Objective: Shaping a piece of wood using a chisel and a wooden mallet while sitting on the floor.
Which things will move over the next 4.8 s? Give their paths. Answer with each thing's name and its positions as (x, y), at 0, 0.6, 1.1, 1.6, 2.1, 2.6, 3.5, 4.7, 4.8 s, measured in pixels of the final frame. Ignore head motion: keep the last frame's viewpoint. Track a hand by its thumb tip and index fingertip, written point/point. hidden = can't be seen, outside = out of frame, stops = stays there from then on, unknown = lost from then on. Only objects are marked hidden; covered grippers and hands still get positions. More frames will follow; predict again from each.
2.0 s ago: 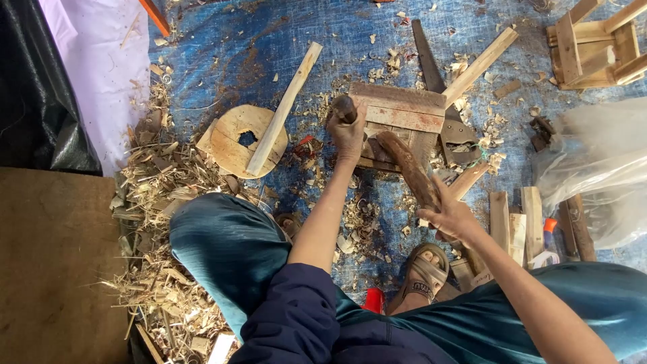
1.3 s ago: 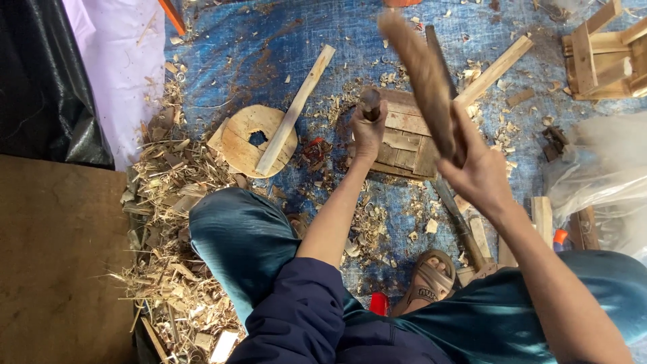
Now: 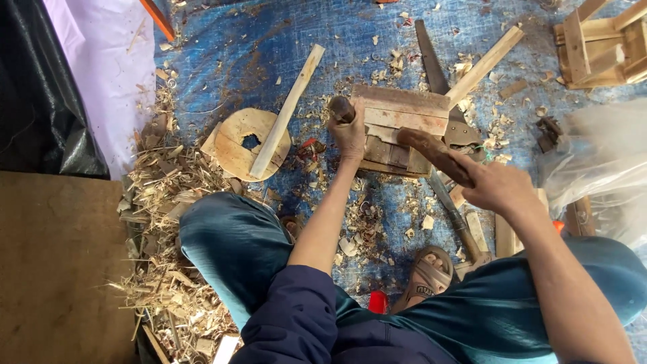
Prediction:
right hand: (469, 187)/(451, 152) (480, 188)/(458, 152) (478, 196)/(454, 156) stops

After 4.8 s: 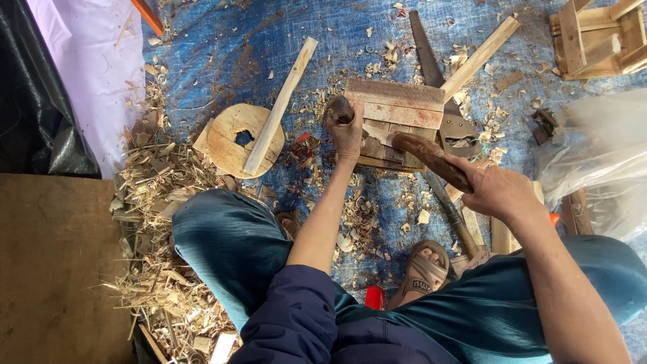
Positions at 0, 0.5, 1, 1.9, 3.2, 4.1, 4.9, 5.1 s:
wooden-handled chisel: (344, 116) (346, 114) (351, 113) (370, 108) (340, 118) (358, 111) (377, 113) (361, 113)
wooden club mallet: (435, 161) (435, 160) (435, 160) (457, 70) (433, 160) (431, 160) (417, 68) (433, 74)
left hand: (360, 104)/(360, 113) (362, 103)/(362, 111) (368, 104)/(365, 110) (389, 111)/(384, 114) (360, 109)/(350, 105) (376, 107)/(372, 111) (395, 118)/(393, 113) (369, 111)/(365, 97)
right hand: (472, 194)/(450, 156) (472, 195)/(451, 156) (472, 194)/(451, 156) (441, 136)/(488, 66) (464, 192)/(446, 155) (456, 191)/(444, 155) (435, 149)/(449, 81) (447, 159)/(465, 90)

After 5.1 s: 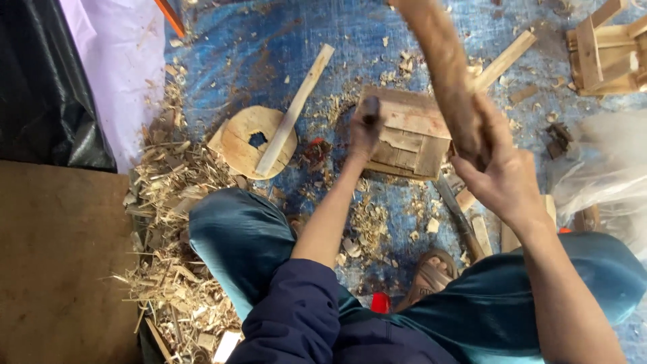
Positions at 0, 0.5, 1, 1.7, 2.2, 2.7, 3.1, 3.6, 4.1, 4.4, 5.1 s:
wooden-handled chisel: (371, 113) (354, 112) (362, 113) (359, 109) (363, 107) (378, 106) (364, 102) (380, 98) (387, 100) stops
wooden club mallet: (449, 76) (436, 158) (436, 159) (436, 159) (437, 158) (439, 159) (437, 159) (458, 68) (465, 60) (407, 93) (479, 64)
left hand: (379, 111)/(375, 97) (370, 103)/(370, 108) (384, 103)/(377, 118) (378, 93)/(369, 101) (378, 95)/(371, 101) (398, 97)/(393, 101) (381, 90)/(378, 97) (397, 93)/(392, 97) (404, 96)/(402, 92) (411, 102)/(406, 103) (408, 96)/(403, 99)
right hand: (459, 161)/(480, 93) (466, 194)/(454, 157) (463, 194)/(455, 158) (460, 194)/(454, 157) (460, 195)/(453, 159) (462, 196)/(455, 159) (462, 196)/(455, 159) (463, 145)/(492, 79) (462, 133)/(497, 69) (443, 164)/(435, 96) (453, 141)/(503, 83)

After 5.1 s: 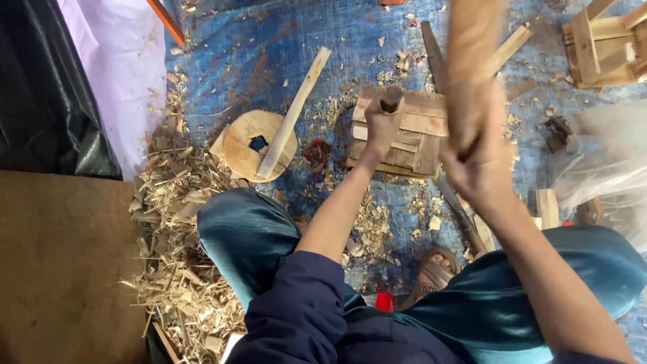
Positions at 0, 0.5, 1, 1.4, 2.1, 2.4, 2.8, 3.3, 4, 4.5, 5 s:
wooden-handled chisel: (389, 103) (393, 97) (400, 77) (407, 70) (327, 144) (325, 143) (334, 132) (343, 122) (347, 122) stops
wooden club mallet: (471, 66) (444, 136) (437, 178) stops
left hand: (405, 99)/(401, 103) (406, 94)/(400, 94) (411, 78)/(410, 74) (414, 77)/(410, 66) (328, 126)/(316, 134) (316, 132)/(311, 142) (340, 115)/(332, 115) (355, 104)/(352, 107) (359, 103)/(355, 113) stops
right hand: (449, 141)/(494, 84) (452, 195)/(465, 137) (471, 220)/(451, 174) (459, 222)/(446, 181) stops

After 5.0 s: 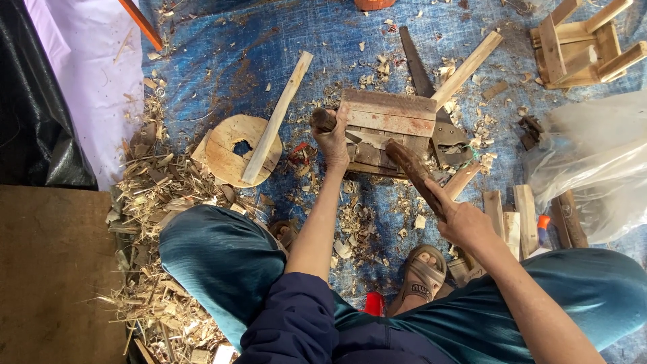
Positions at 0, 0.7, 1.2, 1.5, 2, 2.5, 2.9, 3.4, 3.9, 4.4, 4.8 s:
wooden-handled chisel: (330, 125) (329, 125) (330, 124) (340, 121) (341, 114) (356, 114) (357, 115) (338, 112) (367, 120) (393, 171) (336, 135)
wooden club mallet: (419, 178) (418, 179) (418, 178) (419, 178) (420, 171) (374, 108) (385, 76) (425, 127) (434, 165) stops
left hand: (342, 106)/(338, 116) (342, 106)/(338, 118) (344, 106)/(341, 117) (354, 106)/(352, 115) (359, 102)/(355, 109) (369, 105)/(370, 107) (370, 106)/(368, 110) (354, 99)/(347, 106) (390, 122)/(382, 122) (413, 183)/(415, 178) (351, 113)/(345, 126)
right hand: (447, 222)/(431, 179) (446, 222)/(431, 180) (443, 222)/(430, 181) (446, 222)/(430, 179) (448, 209)/(434, 163) (419, 158)/(397, 107) (424, 151)/(416, 95) (460, 182)/(443, 127) (467, 195)/(446, 161) (466, 195)/(446, 163) (462, 199)/(446, 164)

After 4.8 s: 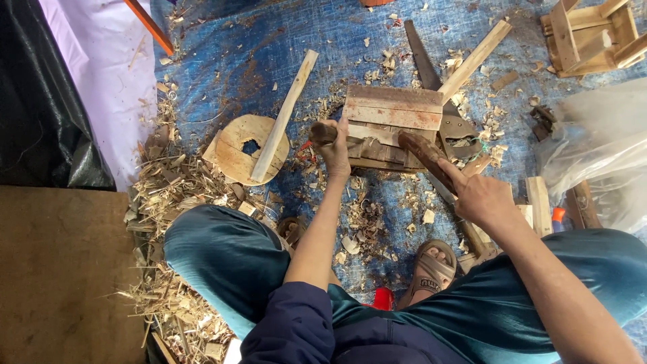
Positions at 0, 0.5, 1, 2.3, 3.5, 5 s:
wooden-handled chisel: (333, 136) (345, 136) (343, 128) (345, 125) hidden (330, 127)
wooden club mallet: (433, 162) (427, 160) (426, 160) (426, 161) (365, 114) (418, 165)
left hand: (347, 114)/(342, 127) (363, 116)/(360, 132) (355, 114)/(347, 128) (360, 109)/(354, 123) (376, 112)/(374, 108) (349, 113)/(336, 122)
right hand: (461, 196)/(445, 162) (454, 199)/(441, 165) (459, 197)/(440, 164) (460, 198)/(440, 161) (413, 163)/(395, 116) (445, 202)/(433, 168)

